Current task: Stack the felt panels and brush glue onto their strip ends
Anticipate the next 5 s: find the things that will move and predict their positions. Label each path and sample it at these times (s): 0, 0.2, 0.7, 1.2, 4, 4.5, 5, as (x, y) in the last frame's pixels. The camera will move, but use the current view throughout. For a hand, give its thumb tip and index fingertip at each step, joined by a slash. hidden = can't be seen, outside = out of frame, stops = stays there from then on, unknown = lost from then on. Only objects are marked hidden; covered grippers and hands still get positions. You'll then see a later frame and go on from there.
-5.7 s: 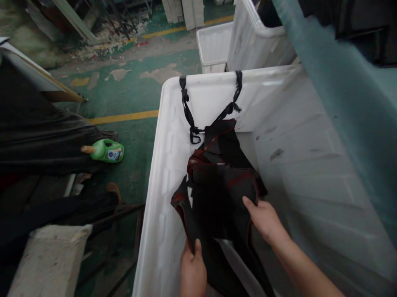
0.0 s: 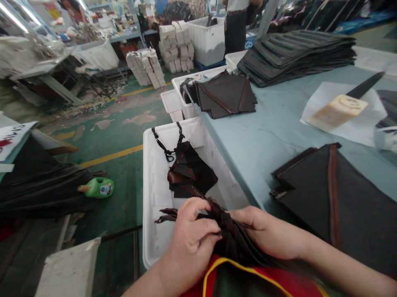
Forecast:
stack of black felt panels with brown strips: (230, 235) (223, 228) (223, 226) (228, 220) (317, 206) (292, 186) (292, 186)
left hand: (216, 229)/(224, 236) (211, 227)/(225, 234) (222, 222)/(220, 225) (220, 214)/(220, 218) unknown
right hand: (230, 231)/(214, 236) (229, 225)/(212, 215) (235, 222)/(216, 216) (237, 234)/(223, 237) outside unknown

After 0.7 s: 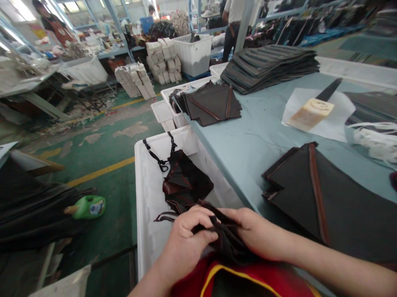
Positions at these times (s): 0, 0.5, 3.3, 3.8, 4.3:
stack of black felt panels with brown strips: (220, 235) (225, 228) (307, 203) (282, 185) (282, 185)
left hand: (214, 233)/(211, 236) (212, 224)/(211, 228) unknown
right hand: (227, 230)/(208, 227) (230, 242)/(218, 247) outside unknown

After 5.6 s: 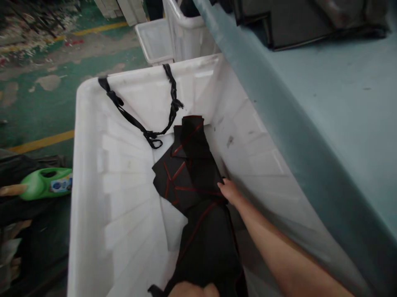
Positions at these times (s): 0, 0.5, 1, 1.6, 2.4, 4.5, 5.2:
bunch of black felt panels with brown strips: (205, 252) (153, 258) outside (176, 293) outside hidden hidden
few black felt panels with brown strips: (194, 144) (194, 144) (194, 144) (194, 144) (194, 144) (194, 145) (208, 143)
right hand: (218, 184)/(218, 183) (236, 178)/(229, 180) (231, 276)/(233, 288) unknown

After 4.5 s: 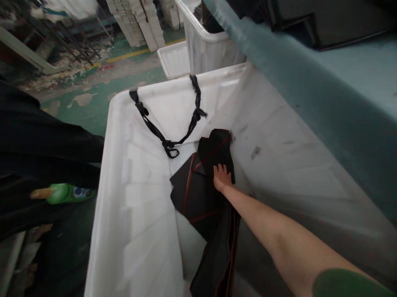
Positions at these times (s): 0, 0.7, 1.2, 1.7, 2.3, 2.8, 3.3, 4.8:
few black felt panels with brown strips: (215, 154) (238, 152) (387, 272) hidden hidden hidden hidden hidden
black felt panel with brown strips: (194, 196) (194, 196) (194, 196) (194, 196) (194, 196) (194, 196) (194, 196) (225, 192)
right hand: (215, 180)/(214, 168) (243, 155)/(244, 153) unknown

